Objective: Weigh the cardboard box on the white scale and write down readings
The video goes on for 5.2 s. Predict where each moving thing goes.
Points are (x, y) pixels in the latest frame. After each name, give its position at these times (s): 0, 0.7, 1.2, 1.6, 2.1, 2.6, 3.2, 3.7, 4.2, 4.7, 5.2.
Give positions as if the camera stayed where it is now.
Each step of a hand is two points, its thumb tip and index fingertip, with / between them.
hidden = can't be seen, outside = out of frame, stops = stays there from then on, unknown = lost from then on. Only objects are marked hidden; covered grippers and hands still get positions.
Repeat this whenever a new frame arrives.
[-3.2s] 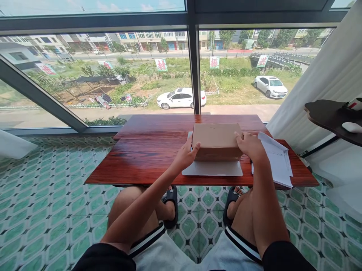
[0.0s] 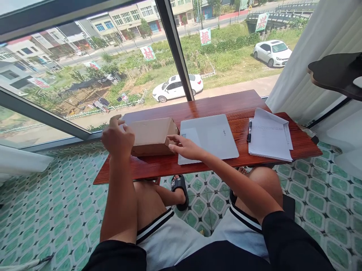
black pen: (249, 131) (249, 131) (249, 131) (249, 131) (249, 131) (249, 131) (252, 132) (261, 129) (271, 122) (273, 125) (272, 125)
left hand: (127, 126)/(122, 116) (229, 182)/(219, 189) unknown
right hand: (168, 145)/(165, 136) (190, 145)/(191, 148) (198, 142)/(198, 146) (208, 133)/(205, 137) (238, 122)/(234, 125) (259, 127)/(251, 125) (257, 132)/(250, 131) (265, 129)/(257, 130) (265, 115)/(261, 119) (256, 121)/(260, 129) (252, 124)/(259, 130)

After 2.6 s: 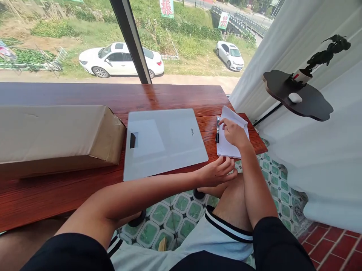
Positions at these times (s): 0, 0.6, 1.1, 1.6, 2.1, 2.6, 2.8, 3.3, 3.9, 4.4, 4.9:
black pen: (217, 131) (219, 132) (227, 130) (237, 125) (239, 127) (238, 127) (237, 125) stops
right hand: (227, 128)/(219, 125) (224, 132)/(217, 131) (231, 130)/(223, 130) (233, 116)/(228, 120) (224, 122)/(227, 130) stops

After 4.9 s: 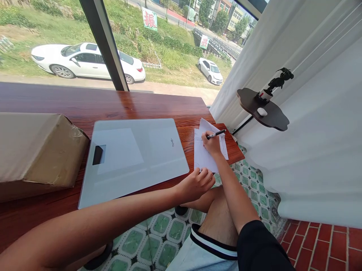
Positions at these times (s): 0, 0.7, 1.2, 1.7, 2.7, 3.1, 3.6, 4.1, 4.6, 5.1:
black pen: (215, 135) (216, 134) (215, 134) (215, 134) (202, 135) (206, 134) (204, 134) (207, 135) stops
left hand: (206, 182)/(210, 177) (206, 182)/(209, 178) (206, 181)/(209, 177) (206, 181)/(209, 177) (208, 186)/(213, 180) (209, 187)/(214, 180) (208, 187)/(213, 180) (210, 190)/(206, 190) (202, 193)/(195, 195) (170, 189)/(161, 195)
right hand: (203, 133)/(207, 141) (203, 133)/(207, 140) (204, 133)/(207, 141) (204, 134)/(207, 141) (211, 136)/(211, 133) (213, 136)/(214, 134) (211, 136)/(211, 135) (185, 128)/(187, 135) (176, 123)/(176, 132) (156, 126)/(157, 134)

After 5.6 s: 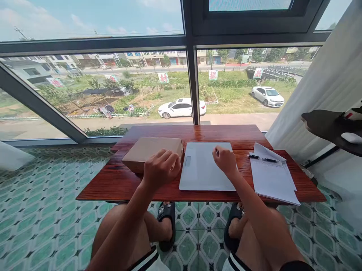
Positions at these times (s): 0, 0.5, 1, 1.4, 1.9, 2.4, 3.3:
left hand: (177, 157)/(176, 164) (145, 150)/(147, 156) (125, 149)/(123, 140) (139, 152)/(131, 143) (140, 153)/(133, 148) (140, 153)/(132, 148) (139, 148)/(130, 141)
right hand: (215, 149)/(216, 155) (208, 152)/(211, 159) (178, 162)/(184, 148) (171, 171)/(173, 153) (172, 170)/(171, 156) (173, 170)/(171, 156) (174, 168)/(176, 149)

